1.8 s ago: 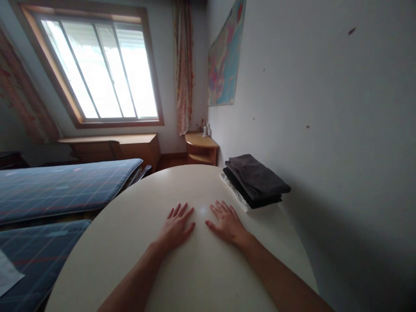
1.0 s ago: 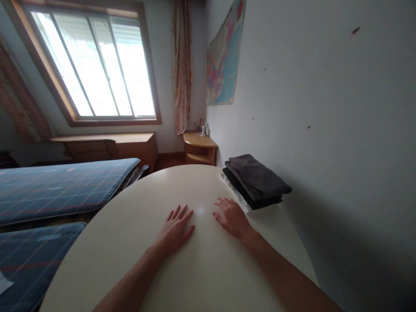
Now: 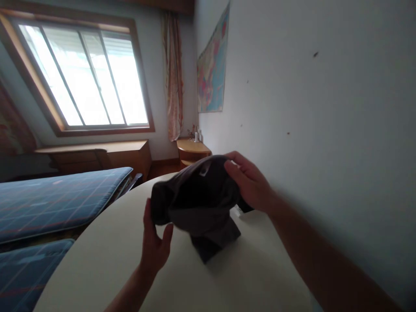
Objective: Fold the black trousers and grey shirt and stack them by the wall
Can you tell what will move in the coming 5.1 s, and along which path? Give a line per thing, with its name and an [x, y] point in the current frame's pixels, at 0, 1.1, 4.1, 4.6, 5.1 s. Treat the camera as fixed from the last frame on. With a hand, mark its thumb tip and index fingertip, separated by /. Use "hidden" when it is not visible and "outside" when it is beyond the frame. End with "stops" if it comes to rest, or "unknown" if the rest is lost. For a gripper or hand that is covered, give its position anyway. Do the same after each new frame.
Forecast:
grey shirt: [198, 201] [190, 251] hidden [115, 179] [134, 264]
plain black garment: hidden [227, 185] hidden hidden [190, 234]
black shirt with yellow and white print: hidden [253, 189] [253, 189] [253, 189] [239, 186]
left hand: [168, 220]/[147, 200] [168, 216]/[167, 214] unknown
right hand: [224, 160]/[214, 164] [233, 191]/[231, 192] unknown

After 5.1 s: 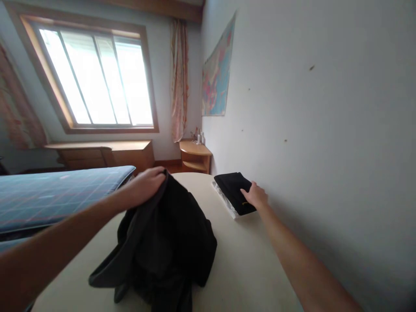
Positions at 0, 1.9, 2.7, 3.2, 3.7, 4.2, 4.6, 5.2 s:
grey shirt: [133, 251] [131, 266] stops
plain black garment: [185, 230] [198, 262] stops
black shirt with yellow and white print: [235, 188] [229, 165] [201, 71] [189, 124] [170, 206] [175, 223] [173, 230] [173, 230]
black shirt with pink print: hidden [241, 191] [241, 191] [241, 191] [241, 191] [235, 191] [233, 196] [230, 198]
left hand: [170, 185]/[172, 189] [177, 206]/[168, 176] [152, 35]/[180, 45] unknown
right hand: [243, 189]/[249, 183] [251, 48]/[234, 71] outside unknown

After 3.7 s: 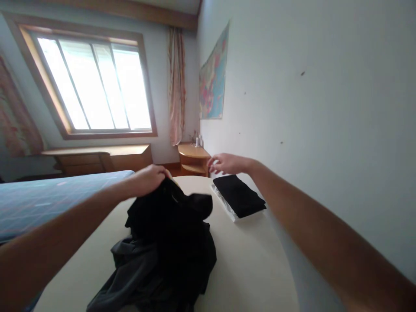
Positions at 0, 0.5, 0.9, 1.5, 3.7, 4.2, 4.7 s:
black shirt with yellow and white print: [169, 212] [174, 228] [172, 236] [172, 236] [172, 236] [172, 236] hidden
black shirt with pink print: [239, 194] [234, 193] [232, 199] [229, 200] [254, 146] [187, 123] [173, 240]
white shirt: [226, 205] [226, 205] [226, 205] [226, 205] [226, 205] [226, 205] [232, 199]
left hand: [161, 164]/[169, 173] [167, 247]/[168, 240] [146, 239]/[158, 232] [170, 242]/[171, 237] [226, 108]/[227, 111] unknown
right hand: [215, 169]/[217, 168] [247, 191]/[249, 189] [208, 231]/[202, 234] [233, 198]/[233, 195] unknown

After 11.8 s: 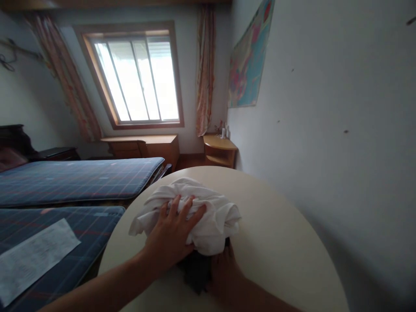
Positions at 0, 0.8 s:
grey shirt: [195, 273] [171, 199]
white collared shirt: [195, 215] [176, 173]
left hand: [191, 243]/[204, 206] [178, 187]/[177, 168]
right hand: [201, 277]/[205, 247] [189, 204]/[190, 189]

